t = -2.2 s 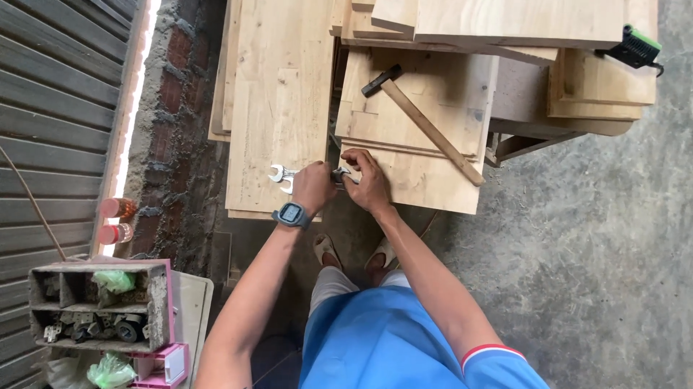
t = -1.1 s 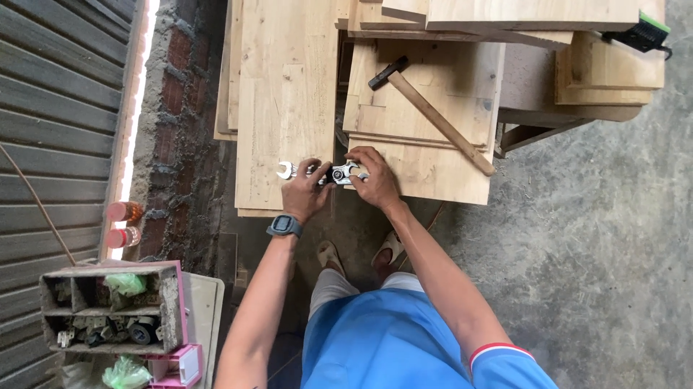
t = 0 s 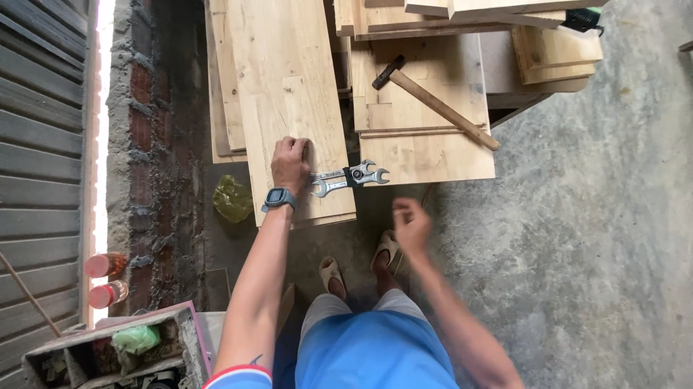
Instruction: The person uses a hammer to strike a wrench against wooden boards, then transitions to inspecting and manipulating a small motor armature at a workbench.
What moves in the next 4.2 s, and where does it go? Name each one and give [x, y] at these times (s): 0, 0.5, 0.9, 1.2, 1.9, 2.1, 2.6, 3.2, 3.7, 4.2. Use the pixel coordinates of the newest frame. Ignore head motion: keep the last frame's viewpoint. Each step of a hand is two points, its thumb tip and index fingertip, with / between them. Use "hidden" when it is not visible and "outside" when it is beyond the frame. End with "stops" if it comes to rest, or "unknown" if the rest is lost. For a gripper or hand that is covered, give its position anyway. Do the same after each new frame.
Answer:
pair of wrenches taped together: [343, 178] [347, 178] [347, 180] [348, 180] [345, 157] [344, 160] [346, 170] [348, 171] [348, 166] [348, 165]
motor armature: [357, 174] [357, 174] [354, 181] [354, 180] [348, 161] [347, 172] [350, 154] [351, 158] [354, 164] [353, 158]
left hand: [303, 150]/[309, 143] [348, 184]/[343, 159] [354, 193]/[351, 168] [354, 191]/[351, 167] [353, 166]/[352, 145] [347, 167]/[355, 155] [348, 167]/[354, 159] [344, 162]/[355, 156] [345, 161]/[354, 150] [346, 162]/[354, 149]
right hand: [398, 210]/[395, 202] [364, 218]/[370, 197] [349, 189]/[344, 186] [355, 184]/[345, 182] [366, 168]/[354, 162] [367, 167]/[356, 160] [352, 164]/[354, 153] [351, 170]/[352, 160] [347, 172]/[358, 162] [343, 169]/[365, 151]

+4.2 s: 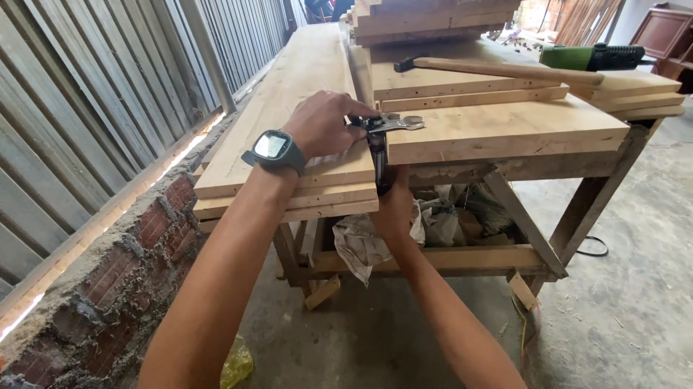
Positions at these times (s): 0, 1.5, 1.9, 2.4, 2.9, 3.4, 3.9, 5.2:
wooden-handled hammer: [498, 69] [498, 69] [498, 69] [498, 69] [498, 69] [498, 69] [466, 63] [547, 161]
small dark metal punch: hidden hidden hidden hidden [263, 113] [294, 98] [303, 105] [351, 99]
motor armature: [379, 160] [378, 167] [379, 161] [378, 161] [374, 160] [372, 122] [372, 122] hidden
left hand: [365, 134]/[376, 117] [370, 123]/[380, 120] [353, 105]/[368, 102] [313, 118]/[313, 118] [252, 83]/[260, 89] [293, 83]/[295, 73] [313, 89]/[321, 94] [357, 89]/[360, 91]
right hand: [364, 180]/[397, 154] [374, 181]/[378, 169] [362, 186]/[385, 160] [375, 178]/[377, 174] [386, 220]/[387, 215] [512, 73]/[515, 47] [484, 87]/[479, 68] [590, 160]/[539, 210]

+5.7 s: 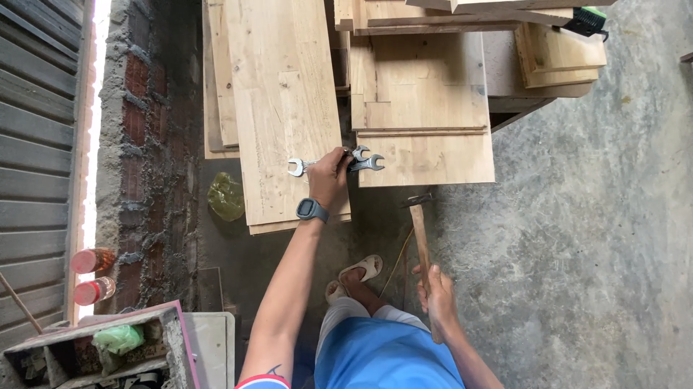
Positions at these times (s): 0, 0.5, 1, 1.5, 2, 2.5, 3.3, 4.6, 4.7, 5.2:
wooden-handled hammer: [423, 257] [414, 247] [413, 282] [403, 214] [387, 193] [378, 190] [388, 197] [385, 191] [387, 191] [388, 197]
right hand: [435, 265]/[413, 273] [410, 268]/[400, 261] [418, 288]/[398, 283] [406, 243]/[400, 236] [393, 219]/[388, 216] [383, 217]/[387, 208] [391, 228]/[389, 224] [388, 216]/[387, 215] [390, 217]/[390, 216] [391, 223]/[390, 221]

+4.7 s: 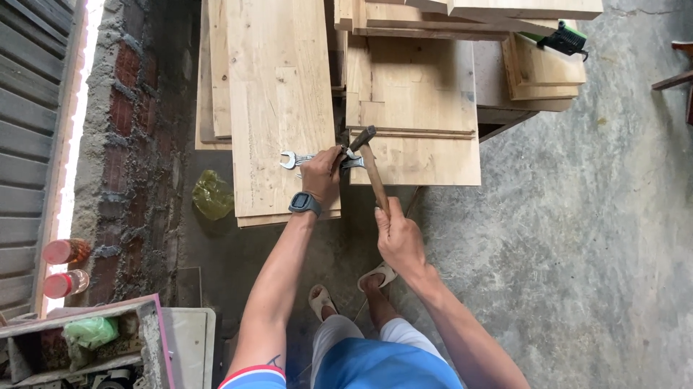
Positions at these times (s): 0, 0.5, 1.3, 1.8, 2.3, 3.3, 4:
wooden-handled hammer: [378, 186] [378, 191] [370, 185] [371, 194] [420, 159] [444, 106] [441, 104]
small dark metal punch: [339, 158] [340, 158] [340, 157] [341, 161] [310, 144] [294, 141] [290, 145]
left hand: [343, 155]/[343, 149] [344, 155]/[345, 151] [343, 156]/[346, 153] [341, 157]/[345, 153] [316, 147]/[320, 145] [291, 145]/[291, 142] [340, 174]/[342, 146]
right hand: [379, 210]/[379, 210] [381, 216]/[379, 215] [375, 208]/[376, 211] [377, 214]/[384, 212] [422, 187]/[427, 171] [450, 112]/[447, 98] [436, 119]/[440, 104]

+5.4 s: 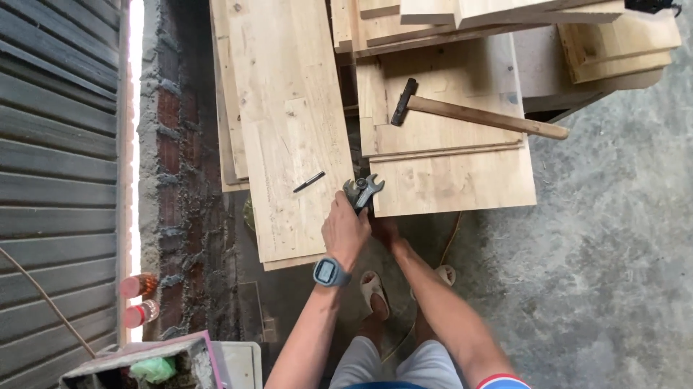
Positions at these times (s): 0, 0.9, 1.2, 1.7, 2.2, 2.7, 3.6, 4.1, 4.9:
pair of wrenches taped together: [358, 201] [316, 199] [309, 217] stops
motor armature: [362, 186] [385, 243] [433, 364] outside outside outside outside outside outside
left hand: [366, 213]/[348, 203] [331, 206]/[307, 189] [417, 312]/[433, 292] outside outside outside outside outside outside
right hand: [346, 214]/[355, 213] [378, 264]/[382, 277] [394, 371]/[405, 373] outside/[637, 387] outside outside outside outside outside

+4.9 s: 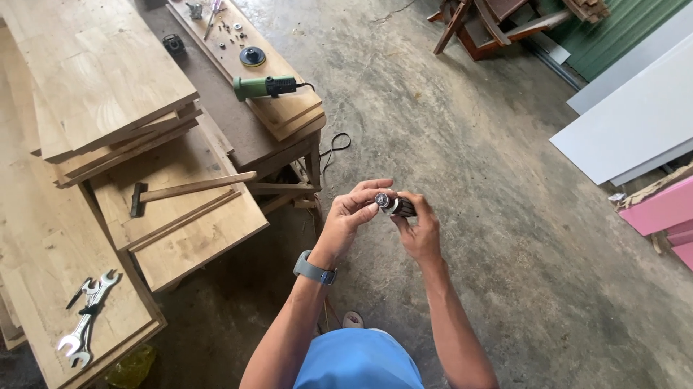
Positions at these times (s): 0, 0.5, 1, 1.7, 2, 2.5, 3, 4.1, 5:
motor armature: [397, 205] [414, 203] [418, 200] [416, 198] [414, 201] [412, 206] [410, 213] [389, 232] [377, 233]
left hand: [382, 205]/[393, 193] [375, 203]/[372, 195] [374, 198]/[375, 199] [368, 196]/[371, 196] [368, 197]/[370, 195] [367, 198]/[371, 196] [366, 200]/[368, 201] [352, 191]/[356, 193] [377, 225]/[377, 185]
right hand: [389, 214]/[399, 194] [409, 211]/[419, 192] [421, 202]/[425, 185] [416, 211]/[420, 188] [412, 216]/[416, 194] [409, 222]/[412, 199] [411, 226]/[408, 212] [402, 221]/[391, 248] [382, 245]/[371, 236]

